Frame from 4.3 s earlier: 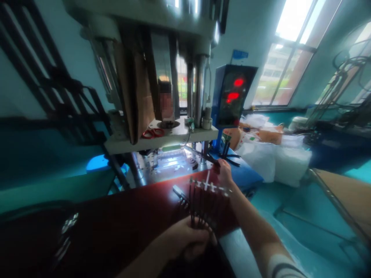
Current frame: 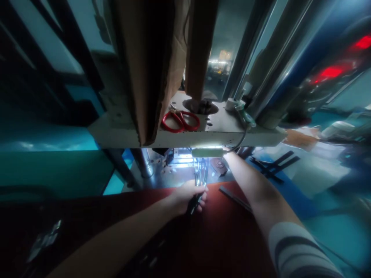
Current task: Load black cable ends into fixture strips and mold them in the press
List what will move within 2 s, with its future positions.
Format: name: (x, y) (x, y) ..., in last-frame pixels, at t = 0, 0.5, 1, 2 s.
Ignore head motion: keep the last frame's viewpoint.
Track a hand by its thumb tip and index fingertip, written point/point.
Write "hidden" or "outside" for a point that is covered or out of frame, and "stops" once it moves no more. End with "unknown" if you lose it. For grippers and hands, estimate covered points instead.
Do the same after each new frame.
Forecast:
left hand: (207, 187)/(207, 191) (202, 182)/(201, 180) (183, 166)/(194, 160) (208, 163)/(206, 151)

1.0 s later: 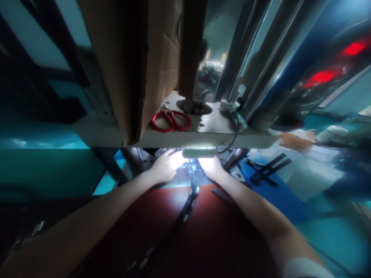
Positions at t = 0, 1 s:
left hand: (176, 167)/(188, 161) (201, 164)/(200, 152)
right hand: (199, 157)/(196, 161) (204, 167)/(198, 161)

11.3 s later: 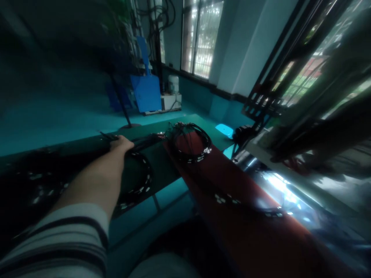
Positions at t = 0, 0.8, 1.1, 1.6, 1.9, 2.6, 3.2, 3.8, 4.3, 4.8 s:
black cable bundle: (136, 143) (215, 227) (262, 270) outside outside outside outside outside outside outside
left hand: (137, 142)/(122, 140) (202, 172)/(195, 168) (247, 216)/(243, 223) outside outside outside outside outside outside outside

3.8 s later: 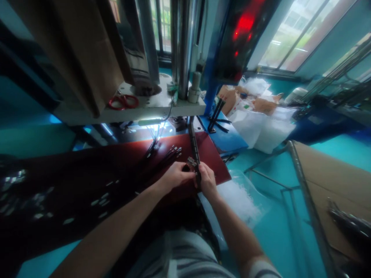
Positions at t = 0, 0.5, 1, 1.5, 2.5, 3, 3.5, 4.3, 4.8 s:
black cable bundle: (183, 172) (181, 163) (183, 167) (182, 164) (182, 167) (181, 161) stops
left hand: (198, 173)/(192, 176) (193, 161)/(191, 166) (195, 165)/(192, 170) (192, 158)/(190, 163) (193, 159)/(189, 167) (193, 157)/(190, 162) (191, 156)/(188, 162) (187, 150)/(185, 155) (186, 149)/(185, 154)
right hand: (200, 163)/(193, 169) (201, 162)/(196, 159) (199, 163)/(194, 157) (199, 163)/(195, 157) (197, 163)/(192, 158) (200, 164)/(197, 155) stops

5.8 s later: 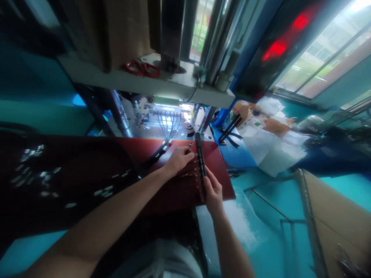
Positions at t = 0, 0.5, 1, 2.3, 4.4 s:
black cable bundle: (165, 147) (165, 147) (165, 147) (165, 147) (166, 135)
dark metal fixture strip: (169, 114) (169, 114) (169, 114) (169, 114) (179, 115)
left hand: (195, 153)/(192, 158) (195, 152)/(194, 155) (194, 150)/(193, 157) (196, 152)/(192, 159) (169, 131)/(174, 129)
right hand: (205, 177)/(204, 165) (202, 176)/(202, 165) (205, 177)/(203, 167) (200, 176)/(200, 165) (190, 96)/(187, 99)

